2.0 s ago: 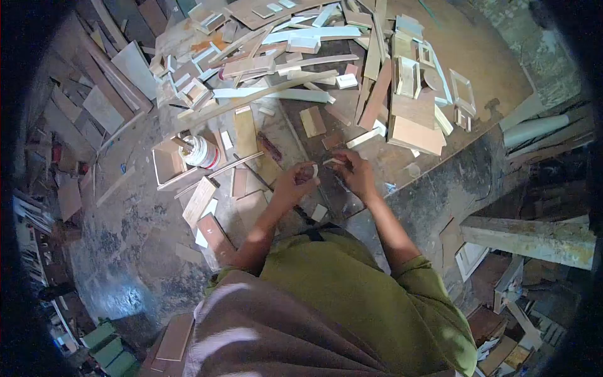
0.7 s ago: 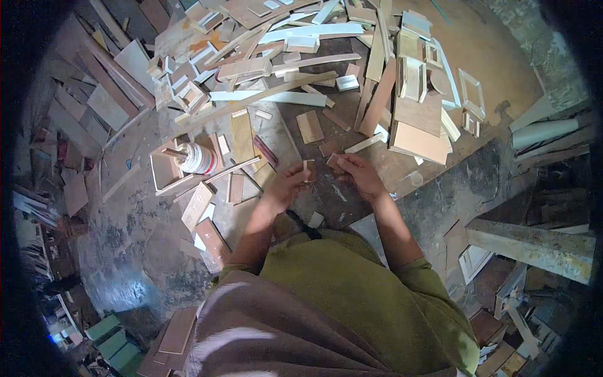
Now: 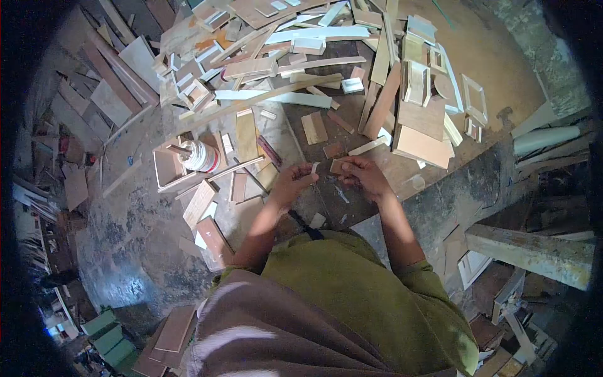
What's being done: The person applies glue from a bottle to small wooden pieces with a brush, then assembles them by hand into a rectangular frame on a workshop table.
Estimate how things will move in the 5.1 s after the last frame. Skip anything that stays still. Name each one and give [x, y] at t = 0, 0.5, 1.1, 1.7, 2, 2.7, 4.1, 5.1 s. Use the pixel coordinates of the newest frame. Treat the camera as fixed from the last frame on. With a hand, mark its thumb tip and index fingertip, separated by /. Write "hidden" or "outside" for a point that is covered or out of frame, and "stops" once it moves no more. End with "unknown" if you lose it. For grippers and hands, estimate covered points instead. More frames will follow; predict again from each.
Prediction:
small brown plywood piece: [313, 170] [312, 168] [321, 188] [319, 191] [319, 190] [315, 181] stops
left hand: [315, 176]/[315, 168] [310, 172]/[314, 168] [320, 199]/[321, 174] [321, 201]/[320, 176] [320, 200]/[318, 171] [307, 198]/[300, 168] [317, 185]/[315, 172] [321, 189]/[319, 171]
right hand: [344, 165]/[339, 162] [347, 163]/[343, 159] [345, 172]/[340, 164] [340, 176]/[336, 168] [336, 180]/[331, 172] [344, 166]/[342, 159] [342, 176]/[337, 164] [340, 173]/[336, 164]

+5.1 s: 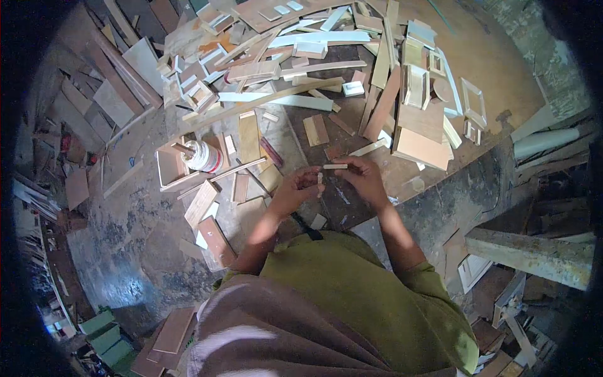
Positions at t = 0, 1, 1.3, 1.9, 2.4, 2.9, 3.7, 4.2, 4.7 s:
small brown plywood piece: [319, 184] [319, 184] [318, 184] [319, 171] [319, 168] [320, 167] [320, 168] [319, 170] [319, 173]
left hand: [322, 189]/[320, 171] [322, 187]/[322, 173] [321, 185]/[322, 174] [320, 174]/[317, 167] [322, 169]/[318, 163] [323, 169]/[318, 164] [323, 168]/[317, 164] [323, 168]/[312, 163] [312, 165]/[304, 155]
right hand: [341, 173]/[337, 165] [333, 178]/[332, 168] [334, 179]/[330, 169] [333, 170]/[330, 160] [333, 170]/[330, 159] [332, 168]/[329, 160] [332, 168]/[328, 158] [339, 160]/[338, 148] [348, 151]/[342, 148]

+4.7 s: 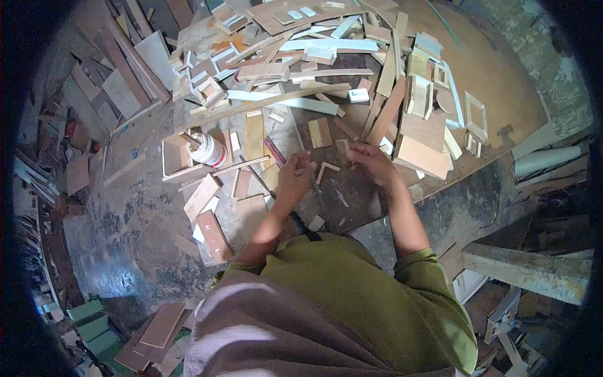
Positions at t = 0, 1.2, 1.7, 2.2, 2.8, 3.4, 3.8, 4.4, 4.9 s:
small brown plywood piece: [343, 151] [325, 211] [331, 195] [326, 190] stops
left hand: [314, 165]/[307, 154] [319, 219]/[319, 209] [309, 203]/[306, 193] [314, 195]/[323, 155] [314, 192]/[323, 158] [317, 190]/[324, 161] stops
right hand: [350, 154]/[345, 151] [329, 218]/[328, 205] [332, 202]/[335, 198] [329, 194]/[333, 188] [328, 192]/[331, 188] [328, 191]/[330, 186] [327, 191]/[330, 186] [322, 191]/[332, 159] [322, 189]/[327, 160]

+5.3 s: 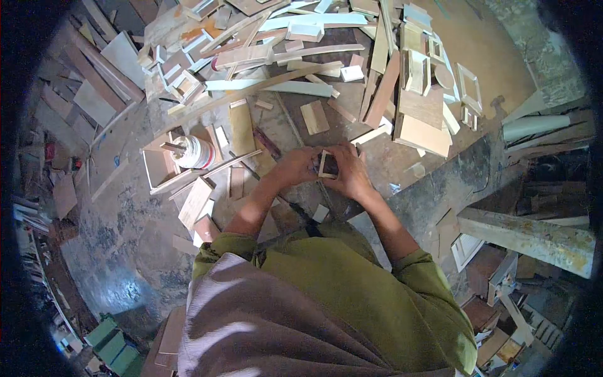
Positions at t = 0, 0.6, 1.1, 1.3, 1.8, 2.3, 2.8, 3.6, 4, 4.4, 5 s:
left hand: [319, 178]/[323, 149] [323, 177]/[325, 142] [324, 173]/[326, 142] [326, 173]/[324, 144] [326, 173]/[324, 144] [321, 172]/[325, 145] [322, 172]/[324, 146] [321, 174]/[322, 146] [328, 176]/[321, 149] [329, 179]/[318, 147] [331, 188]/[305, 147]
right hand: [329, 181]/[329, 149] [337, 177]/[340, 139] [331, 173]/[334, 140] [331, 170]/[330, 143] [330, 171]/[330, 141] [309, 186]/[326, 146] [310, 186]/[327, 146] [305, 187]/[328, 145] [364, 153]/[370, 134] [355, 167]/[354, 149] [358, 161]/[361, 146]

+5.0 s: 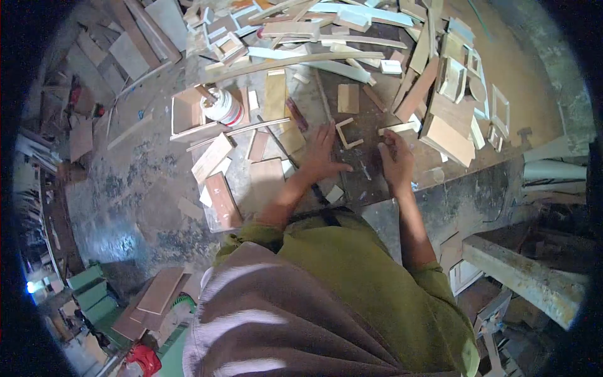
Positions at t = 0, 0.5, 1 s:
left hand: [351, 169]/[334, 123] [344, 155]/[339, 124] [348, 160]/[341, 123]
right hand: [383, 145]/[388, 132] [361, 148]/[355, 112] [360, 149]/[350, 113]

